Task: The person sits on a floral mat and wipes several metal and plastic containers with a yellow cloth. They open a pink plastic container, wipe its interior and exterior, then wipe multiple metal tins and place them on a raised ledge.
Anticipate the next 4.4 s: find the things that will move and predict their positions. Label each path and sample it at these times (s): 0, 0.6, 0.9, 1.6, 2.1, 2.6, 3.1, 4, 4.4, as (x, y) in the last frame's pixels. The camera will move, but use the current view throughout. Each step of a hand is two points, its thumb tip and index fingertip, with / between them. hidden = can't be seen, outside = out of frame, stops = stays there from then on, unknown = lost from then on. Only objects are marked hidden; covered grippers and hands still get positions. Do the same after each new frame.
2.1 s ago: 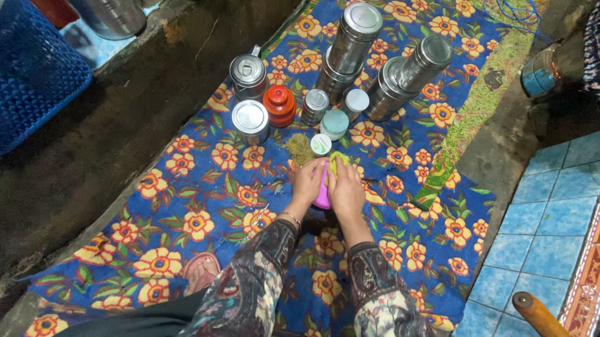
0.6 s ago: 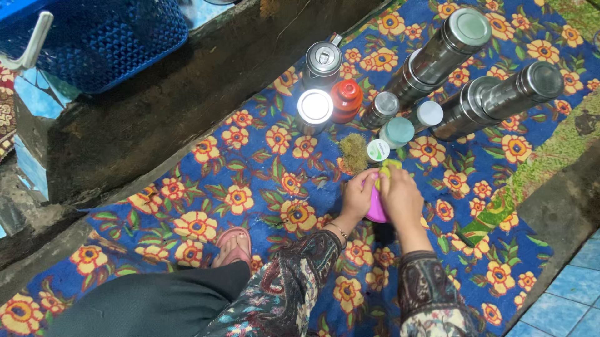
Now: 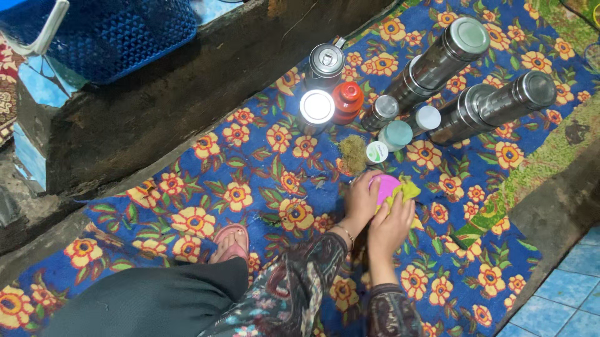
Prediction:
pink plastic container: (385, 190) (382, 204) (391, 203) (408, 180) (414, 153) (428, 165) (446, 142) (421, 133) (390, 153)
yellow cloth: (404, 191) (402, 206) (402, 226) (456, 177) (461, 180) (479, 156) (480, 188) (406, 203) (540, 166)
left hand: (377, 180)/(378, 174) (370, 176)/(367, 167) (391, 233)/(380, 175) (395, 152)/(404, 123) (432, 158)/(390, 107) (431, 144)/(413, 104) (419, 115)/(424, 96) (407, 121)/(379, 90) (392, 140)/(365, 116)
right hand: (382, 204)/(397, 192) (409, 198)/(405, 200) (422, 206)/(411, 201) (462, 164)/(437, 149) (439, 168)/(439, 159) (476, 157)/(465, 141) (484, 187)/(469, 163) (446, 184)/(449, 172) (596, 185)/(579, 145)

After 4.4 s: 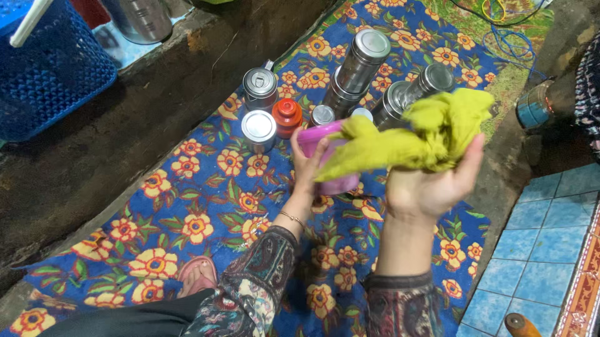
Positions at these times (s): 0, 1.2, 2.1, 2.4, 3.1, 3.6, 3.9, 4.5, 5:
pink plastic container: (328, 154) (362, 158) (354, 147) (363, 132) (347, 124) (336, 119) (318, 75) outside outside
yellow cloth: (427, 136) (405, 146) (399, 152) (353, 193) (349, 146) (382, 156) (356, 140) (311, 191) (311, 191)
left hand: (326, 142)/(301, 126) (327, 132)/(345, 104) (335, 158)/(324, 104) (371, 174)/(314, 105) (354, 175)/(340, 130) (355, 153)/(302, 102) (339, 101)/(280, 56) (320, 3)/outside outside
right hand: (465, 142)/(447, 114) (403, 155)/(377, 142) (397, 153)/(384, 137) (374, 173)/(359, 154) (356, 166)/(352, 139) (385, 151)/(381, 135) (349, 150)/(352, 130) (281, 47)/outside outside

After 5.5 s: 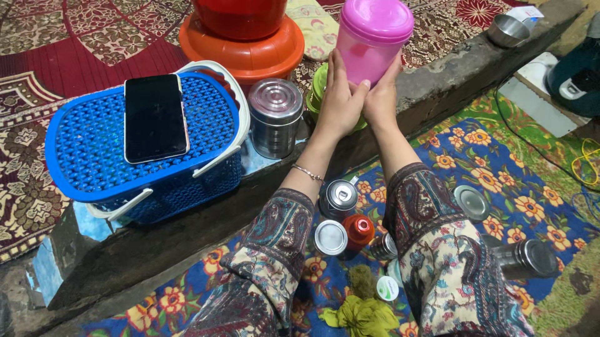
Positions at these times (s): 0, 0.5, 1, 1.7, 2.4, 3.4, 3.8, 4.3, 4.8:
pink plastic container: (371, 39) (371, 43) (327, 86) stops
yellow cloth: (364, 317) (364, 317) (364, 317) (364, 317) (364, 317) (364, 317) (346, 322) outside outside
small steel tin: (523, 259) (523, 259) (523, 259) (523, 259) (503, 249) (431, 307) stops
large steel canister: (489, 251) (489, 251) (489, 251) (489, 251) (489, 251) (463, 257) (523, 264) outside outside
left hand: (366, 83)/(332, 52) (365, 83)/(325, 51) (405, 115)/(418, 74) (443, 200)/(459, 172) (435, 227)/(451, 193) (412, 298)/(417, 295) outside/(374, 335) (401, 334)/(419, 334) (564, 327)/(579, 331)
right hand: (347, 81)/(401, 47) (351, 90)/(413, 55) (405, 105)/(462, 74) (526, 257)/(557, 236) (485, 257)/(516, 233) (443, 258)/(481, 238) (510, 274)/(574, 261) outside/(441, 332) outside/(395, 336)

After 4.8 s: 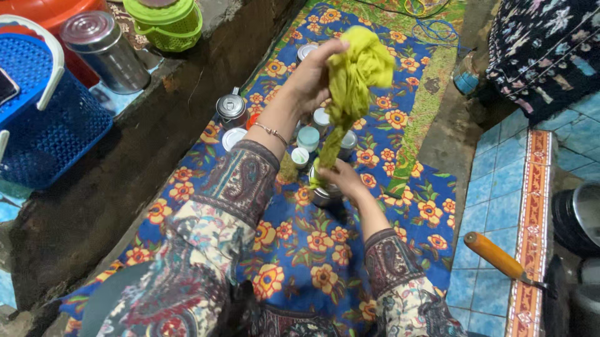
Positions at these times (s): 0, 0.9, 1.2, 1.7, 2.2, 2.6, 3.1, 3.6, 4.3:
yellow cloth: (356, 75) (337, 169) (346, 160) (342, 163) (349, 165) (348, 164) (357, 171) (358, 172) (366, 188)
large steel canister: (325, 185) (329, 190) (333, 177) (335, 182) (336, 179) (338, 180) (340, 179) (342, 177) (349, 182)
left hand: (343, 46)/(361, 51) (320, 163)/(327, 160) (319, 163)/(326, 161) (323, 164)/(328, 161) (322, 163)/(330, 161) (326, 163)/(331, 161) (329, 163)/(333, 160) (331, 161)/(335, 159) (337, 162)/(334, 158)
right hand: (321, 171)/(320, 164) (334, 194)/(332, 176) (345, 178)/(352, 160) (348, 179)/(351, 162) (350, 183)/(354, 167) (351, 179)/(356, 163) (357, 190)/(359, 172) (357, 191)/(358, 174) (366, 196)/(375, 187)

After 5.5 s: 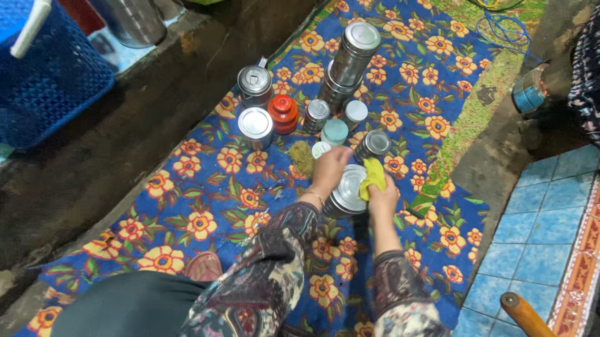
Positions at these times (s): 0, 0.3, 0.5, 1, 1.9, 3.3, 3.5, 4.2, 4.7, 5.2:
yellow cloth: (373, 176) (356, 188) (359, 178) (360, 188) (350, 173) (351, 177) (347, 169) (357, 179) (353, 174) (355, 186)
large steel canister: (348, 190) (338, 180) (340, 183) (341, 184) (334, 185) (335, 189) stops
left hand: (350, 155)/(348, 155) (326, 171)/(323, 160) (329, 167)/(328, 157) (332, 166)/(330, 158) (325, 167)/(323, 159) (330, 171)/(328, 164) (332, 170)/(330, 164) (334, 159)/(331, 156) (342, 173)/(337, 163) (340, 173)/(338, 166)
right hand: (370, 186)/(375, 174) (348, 193)/(365, 188) (356, 189)/(372, 172) (356, 196)/(370, 179) (351, 179)/(352, 161) (350, 181)/(352, 167) (348, 172)/(346, 160) (356, 185)/(363, 168) (355, 181)/(353, 162) (352, 194)/(363, 175)

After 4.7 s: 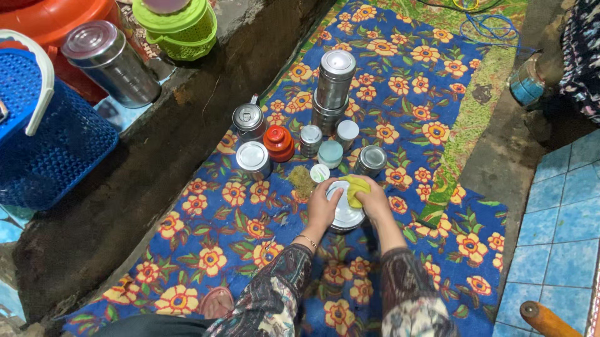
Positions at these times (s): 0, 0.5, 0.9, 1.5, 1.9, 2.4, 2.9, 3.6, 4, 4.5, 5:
yellow cloth: (355, 189) (359, 201) (361, 198) (357, 181) (389, 157) (425, 145) (349, 149) (392, 170) (400, 151) (357, 153) (378, 175)
large steel canister: (344, 205) (342, 208) (339, 203) (345, 203) (349, 178) (372, 151) (321, 132) (350, 172) (346, 187) (326, 159) (318, 150)
left hand: (342, 190)/(336, 180) (341, 190)/(339, 183) (315, 180)/(316, 178) (340, 210)/(325, 174) (359, 181)/(320, 144) (322, 119)/(354, 110) (313, 151)/(286, 126) (342, 179)/(309, 127) (319, 195)/(324, 143) (331, 160)/(310, 131) (279, 152)/(306, 134)
right hand: (357, 195)/(353, 177) (358, 209)/(365, 188) (358, 203)/(370, 189) (361, 185)/(356, 174) (390, 157)/(383, 142) (422, 135)/(396, 122) (344, 189)/(338, 149) (387, 188)/(394, 146) (397, 169)/(397, 132) (352, 192)/(357, 148) (370, 190)/(378, 170)

